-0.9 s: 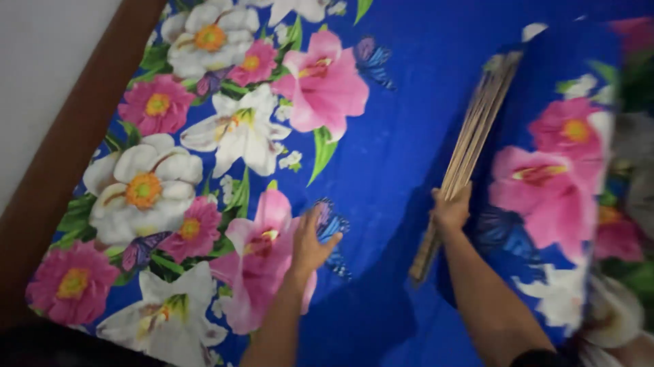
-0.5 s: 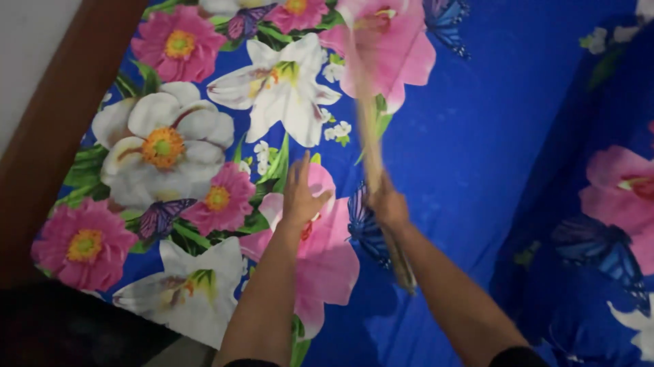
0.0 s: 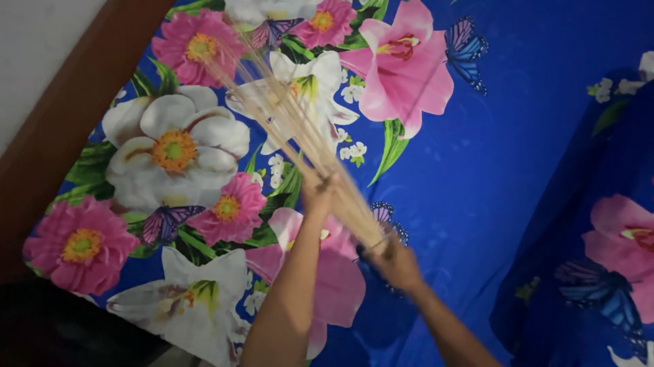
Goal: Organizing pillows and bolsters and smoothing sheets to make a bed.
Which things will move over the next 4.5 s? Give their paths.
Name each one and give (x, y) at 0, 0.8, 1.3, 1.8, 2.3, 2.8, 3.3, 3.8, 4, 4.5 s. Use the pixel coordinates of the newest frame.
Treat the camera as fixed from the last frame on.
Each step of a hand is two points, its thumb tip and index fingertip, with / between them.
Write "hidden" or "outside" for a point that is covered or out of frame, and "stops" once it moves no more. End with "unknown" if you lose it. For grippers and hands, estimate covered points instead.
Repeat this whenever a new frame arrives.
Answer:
tan stick broom: (301, 153) (272, 160) (329, 120) (227, 241) (272, 235) (297, 306) (365, 249) (355, 309) (398, 245) (369, 336)
left hand: (340, 177)/(329, 169) (327, 254)/(312, 204) (328, 260)/(313, 209) (321, 259)/(304, 242) (280, 296)/(256, 275) (280, 312)/(259, 292) outside/(298, 351) (351, 317)/(335, 283) (355, 315)/(335, 285) (357, 318)/(349, 284)
right hand: (370, 251)/(390, 214) (325, 214)/(329, 181) (346, 174)/(349, 163) (301, 277)/(292, 244) (320, 301)/(323, 267) (366, 359)/(361, 327) (393, 328)/(403, 294) (413, 356)/(403, 318) (433, 326)/(443, 289) outside/(430, 348)

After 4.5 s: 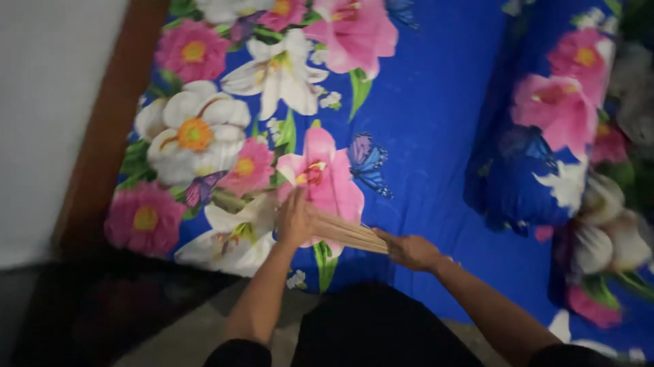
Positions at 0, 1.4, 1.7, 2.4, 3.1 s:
tan stick broom: (327, 227) hidden outside outside (607, 122)
left hand: (314, 214)/(301, 187) (366, 275)/(360, 259) (372, 279)/(361, 264) (544, 222)/(554, 187) (576, 220)/(586, 178)

